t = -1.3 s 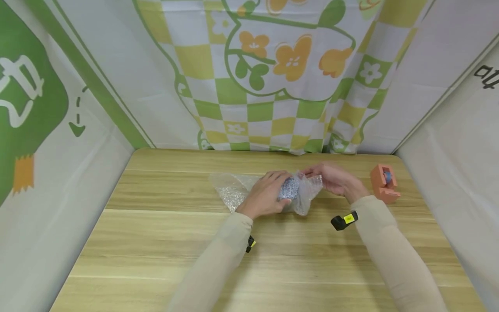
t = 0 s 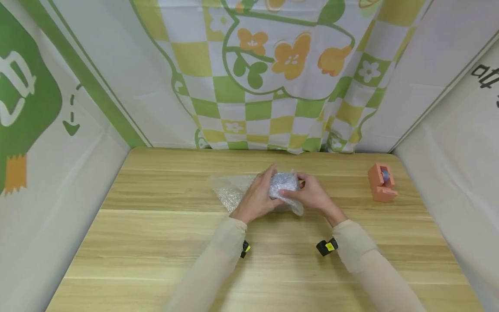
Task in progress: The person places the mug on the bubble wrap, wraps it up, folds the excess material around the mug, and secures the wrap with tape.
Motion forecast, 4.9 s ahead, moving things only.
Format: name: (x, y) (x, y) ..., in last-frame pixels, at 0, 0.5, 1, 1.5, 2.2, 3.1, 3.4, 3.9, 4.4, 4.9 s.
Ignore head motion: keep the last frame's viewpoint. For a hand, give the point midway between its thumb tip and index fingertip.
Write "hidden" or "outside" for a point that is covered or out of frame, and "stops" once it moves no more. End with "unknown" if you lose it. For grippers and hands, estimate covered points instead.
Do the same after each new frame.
left hand: (273, 182) (274, 184) (255, 189) (246, 192) (245, 204) (241, 203) (239, 207) (244, 205) (248, 195) (249, 188)

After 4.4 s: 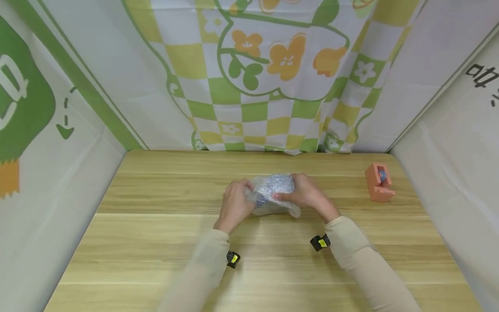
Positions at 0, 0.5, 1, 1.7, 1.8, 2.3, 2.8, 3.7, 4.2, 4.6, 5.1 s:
left hand: (245, 197) (246, 190) (244, 186) (255, 182) (252, 184) (255, 182) (266, 184) (268, 188) (266, 190) (271, 187) (274, 190)
right hand: (274, 187) (274, 186) (275, 186) (274, 186) (274, 186) (274, 187) (274, 187) (276, 183) (277, 183) (280, 186) (284, 187)

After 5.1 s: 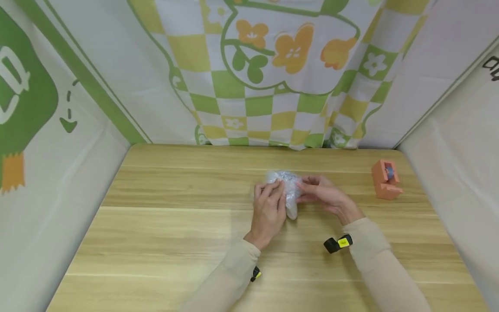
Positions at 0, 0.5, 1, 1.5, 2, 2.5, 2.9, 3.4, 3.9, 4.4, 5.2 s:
left hand: (277, 186) (277, 188) (276, 188) (274, 189) (274, 187) (282, 193) (281, 196) (278, 195) (275, 192) (273, 196) (273, 196)

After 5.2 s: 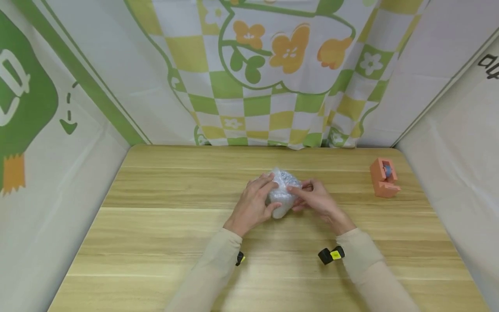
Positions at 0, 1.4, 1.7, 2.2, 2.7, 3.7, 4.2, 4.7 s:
piece of clear tape: hidden hidden hidden (395, 187) (395, 193) (395, 191) (368, 198) (289, 184)
right hand: (288, 186) (379, 181) (381, 179) (392, 188) (383, 193) (383, 190) (352, 192) (284, 186)

